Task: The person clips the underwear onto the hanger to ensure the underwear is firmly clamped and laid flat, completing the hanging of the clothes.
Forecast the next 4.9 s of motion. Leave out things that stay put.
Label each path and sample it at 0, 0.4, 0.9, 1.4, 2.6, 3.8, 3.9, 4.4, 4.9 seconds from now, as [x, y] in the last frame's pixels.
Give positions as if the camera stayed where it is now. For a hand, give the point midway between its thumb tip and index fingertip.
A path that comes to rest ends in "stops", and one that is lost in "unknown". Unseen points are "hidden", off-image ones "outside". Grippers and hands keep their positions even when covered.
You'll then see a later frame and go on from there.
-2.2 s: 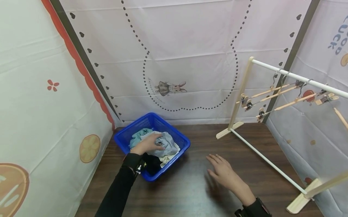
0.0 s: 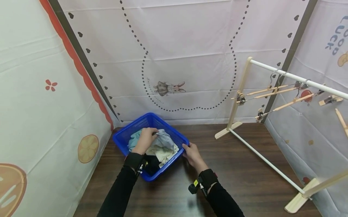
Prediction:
light grey-blue underwear: [163, 140] [161, 138] [163, 146] [180, 149] [204, 163] [203, 164] [202, 164] [215, 163] [217, 160]
left hand: [152, 133] [150, 125] [152, 126] [173, 133] [191, 181] [167, 158] [167, 157] [169, 163] [174, 139]
right hand: [176, 143] [176, 143] [177, 144] [198, 149] [216, 160] [228, 146] [227, 147] [246, 139] [257, 132]

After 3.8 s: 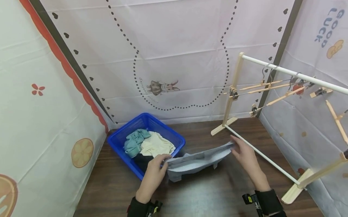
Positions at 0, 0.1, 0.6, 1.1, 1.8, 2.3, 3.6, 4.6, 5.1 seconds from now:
light grey-blue underwear: [198, 163] [197, 163] [209, 162] [212, 158] [210, 146] [203, 169] [199, 169] stops
left hand: [163, 158] [163, 157] [165, 163] [169, 139] [182, 92] [201, 138] [187, 156] [189, 159] [190, 172]
right hand: [223, 143] [223, 143] [241, 135] [251, 127] [238, 150] [222, 172] [209, 183] [203, 165] [202, 167]

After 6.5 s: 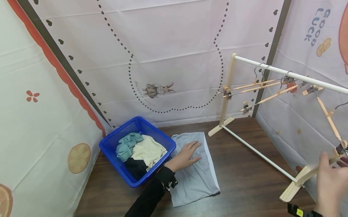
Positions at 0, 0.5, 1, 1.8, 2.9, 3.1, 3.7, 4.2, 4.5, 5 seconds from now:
wooden clip hanger: [253, 84] [253, 84] [253, 84] [253, 84] [244, 76] [233, 76] [204, 126] [204, 141] [212, 147] [218, 152]
left hand: [194, 150] [194, 148] [199, 121] [223, 89] [218, 84] [207, 88] [188, 135] [196, 153] [209, 163] [220, 168]
right hand: [333, 151] [338, 141] [339, 142] [341, 141] [336, 143] [336, 144] [340, 140] [339, 141] stops

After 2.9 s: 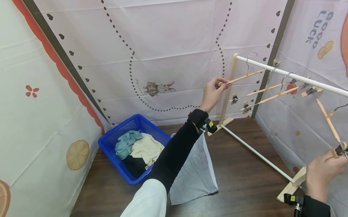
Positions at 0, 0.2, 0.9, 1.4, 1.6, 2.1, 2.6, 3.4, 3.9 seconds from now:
wooden clip hanger: [246, 77] [234, 76] [205, 126] [203, 141] [211, 147] [217, 151] [217, 153] [217, 152] [215, 150]
left hand: [219, 84] [209, 88] [188, 134] [195, 152] [209, 162] [219, 168] [199, 175] [205, 192] [208, 186]
right hand: [335, 145] [335, 146] [339, 142] [338, 143] [337, 143] [337, 145] [299, 158] [219, 171] [213, 170]

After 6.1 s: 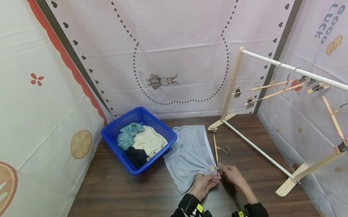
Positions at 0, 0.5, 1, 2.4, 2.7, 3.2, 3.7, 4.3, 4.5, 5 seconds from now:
light grey-blue underwear: [191, 157] [191, 157] [190, 156] [197, 163] [197, 164] [197, 163] [197, 163] [195, 162] stops
left hand: [209, 172] [204, 174] [201, 178] [194, 127] [195, 131] [195, 130] [198, 135] [197, 125] [197, 123] [197, 120]
right hand: [212, 168] [217, 175] [234, 186] [208, 129] [206, 129] [207, 127] [206, 127] [210, 129] stops

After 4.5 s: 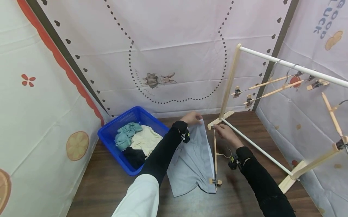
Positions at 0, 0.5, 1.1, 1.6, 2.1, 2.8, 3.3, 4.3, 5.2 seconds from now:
light grey-blue underwear: [193, 161] [192, 160] [193, 159] [193, 159] [194, 163] [191, 155] [191, 157] [190, 154] [208, 131]
wooden clip hanger: [215, 154] [215, 152] [213, 152] [213, 152] [213, 155] [216, 161] [217, 160] [210, 149] [216, 101]
left hand: [195, 122] [195, 119] [199, 119] [200, 118] [199, 124] [212, 164] [211, 164] [203, 153] [202, 104]
right hand: [209, 128] [209, 127] [205, 126] [205, 127] [206, 134] [236, 150] [307, 159] [319, 151] [318, 152]

